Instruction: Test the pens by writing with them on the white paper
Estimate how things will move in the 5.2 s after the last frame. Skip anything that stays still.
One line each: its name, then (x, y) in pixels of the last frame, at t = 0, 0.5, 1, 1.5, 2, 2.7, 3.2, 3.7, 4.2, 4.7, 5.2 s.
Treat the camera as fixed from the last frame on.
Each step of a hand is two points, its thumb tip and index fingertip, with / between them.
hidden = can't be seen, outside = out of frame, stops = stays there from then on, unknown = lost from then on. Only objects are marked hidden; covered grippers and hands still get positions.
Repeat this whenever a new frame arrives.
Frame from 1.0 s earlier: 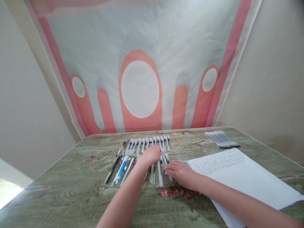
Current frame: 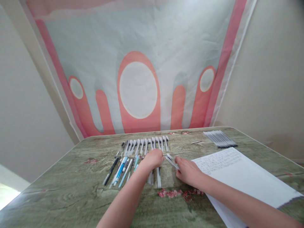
translucent white gel pen: (173, 163) (174, 164) (173, 164) (174, 156) (155, 143) (152, 143) (157, 145) (162, 146) (163, 147) (165, 148) (167, 148)
thin black ink refill: (171, 158) (172, 157) (172, 158) (174, 147) (178, 146) (179, 146) (177, 148) hidden hidden hidden hidden
small black pen end plug: hidden hidden hidden hidden (183, 163) (183, 163) (183, 163) (183, 163) (182, 161) (180, 147) (179, 148)
left hand: (163, 158)/(162, 159) (167, 159)/(164, 160) (176, 165)/(169, 172) (177, 148)/(180, 157) (154, 140)/(158, 140) (150, 140)/(153, 140) (157, 142)/(160, 143) (159, 145)/(163, 145) (160, 145)/(164, 145) (162, 145)/(166, 146) (164, 145)/(168, 147)
right hand: (181, 170)/(177, 165) (184, 171)/(181, 169) (182, 166)/(179, 165) (180, 157)/(182, 158) (185, 152)/(180, 150) (185, 148)/(179, 148) (183, 150)/(178, 148) (181, 153)/(179, 152) (183, 161)/(181, 161) (181, 149)/(178, 148) (180, 150)/(178, 148)

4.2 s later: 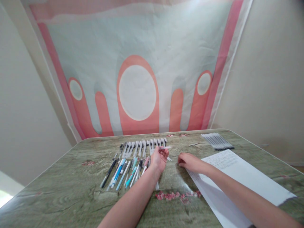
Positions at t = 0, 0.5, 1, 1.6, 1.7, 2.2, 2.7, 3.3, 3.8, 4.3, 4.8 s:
translucent white gel pen: (161, 149) (164, 149) (165, 150) stops
small black pen end plug: (180, 163) (177, 149) stops
left hand: (158, 146)/(162, 147) (160, 147)/(164, 148) (162, 147)/(166, 149) stops
right hand: (181, 163)/(179, 163) (179, 151)/(176, 150) (177, 152)/(176, 150) (178, 150)/(178, 154) (178, 149)/(179, 156) (178, 149)/(180, 157) (179, 149)/(179, 157) (178, 152)/(178, 154) (178, 152)/(179, 155) (179, 149)/(180, 157) (179, 149)/(180, 155)

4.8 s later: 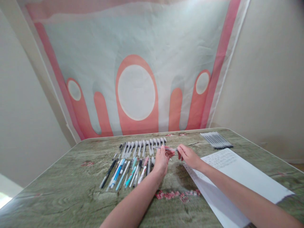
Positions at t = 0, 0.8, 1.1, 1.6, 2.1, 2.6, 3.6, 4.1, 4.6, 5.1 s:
translucent white gel pen: (167, 149) (178, 159) (191, 149) (219, 158) (226, 166) (226, 166) (226, 166) (226, 166) (228, 165) (198, 152)
left hand: (163, 146)/(167, 148) (176, 149)/(179, 158) (189, 160)/(193, 169) (209, 193)/(208, 191) (209, 194)/(207, 191) (209, 194)/(207, 191) (209, 194)/(207, 191) (209, 194)/(207, 191) (190, 174)/(190, 173) (165, 158)/(166, 159)
right hand: (178, 148)/(179, 155) (179, 152)/(173, 148) (184, 146)/(179, 143) (206, 160)/(206, 161) (216, 167)/(218, 172) (215, 167)/(218, 171) (216, 168)/(219, 172) (216, 168)/(219, 172) (215, 165)/(215, 168) (191, 150)/(186, 152)

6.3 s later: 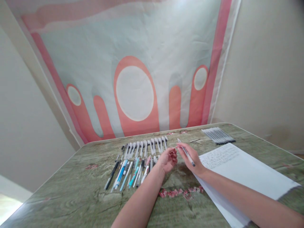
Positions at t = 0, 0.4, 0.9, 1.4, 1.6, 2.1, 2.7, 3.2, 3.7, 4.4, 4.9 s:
translucent white gel pen: (186, 153) (187, 153) (187, 154) (187, 154) (186, 154) (190, 147) (192, 148) stops

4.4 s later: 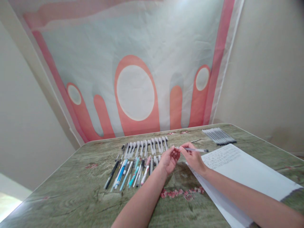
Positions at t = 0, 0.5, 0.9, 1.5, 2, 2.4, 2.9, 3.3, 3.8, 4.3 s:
translucent white gel pen: (193, 149) (193, 149) (193, 149) (193, 149) (193, 149) (192, 149) (191, 148) (189, 149) (187, 149) (184, 149)
translucent pen cap: hidden hidden hidden hidden hidden (171, 157) (171, 156) (173, 154) (177, 153) (176, 153)
left hand: (174, 147)/(175, 149) (174, 147)/(175, 149) (174, 147)/(175, 149) (174, 148)/(176, 150) (175, 148)/(175, 150) (169, 151)/(171, 150) (171, 158)/(173, 157) (175, 155)/(175, 153) (181, 153)/(181, 152) (181, 154)/(180, 152)
right hand: (182, 148)/(182, 149) (182, 148)/(182, 149) (182, 148)/(182, 149) (182, 148)/(182, 149) (182, 148)/(182, 150) (182, 147)/(182, 147) (183, 146)/(182, 149) (183, 147)/(183, 152) (182, 147)/(182, 153) (195, 137)/(191, 144)

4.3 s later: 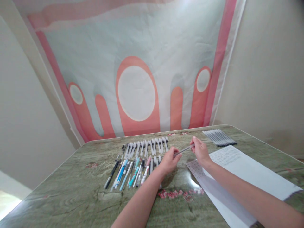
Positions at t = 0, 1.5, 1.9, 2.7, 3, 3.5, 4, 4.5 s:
thin black ink refill: hidden hidden hidden (207, 139) (192, 143) hidden hidden hidden
left hand: (181, 155)/(180, 153) (178, 156)/(177, 149) (180, 161)/(180, 161) (180, 162)/(179, 162) (176, 158)/(175, 158) (167, 144)/(165, 142) (168, 146)/(166, 143) (171, 152)/(169, 149)
right hand: (195, 138)/(191, 145) (197, 147)/(197, 149) (212, 140)/(213, 142) (208, 141)/(208, 140) (195, 143)/(194, 143) (170, 139)/(167, 138) (169, 141)/(166, 142) (174, 147)/(172, 147)

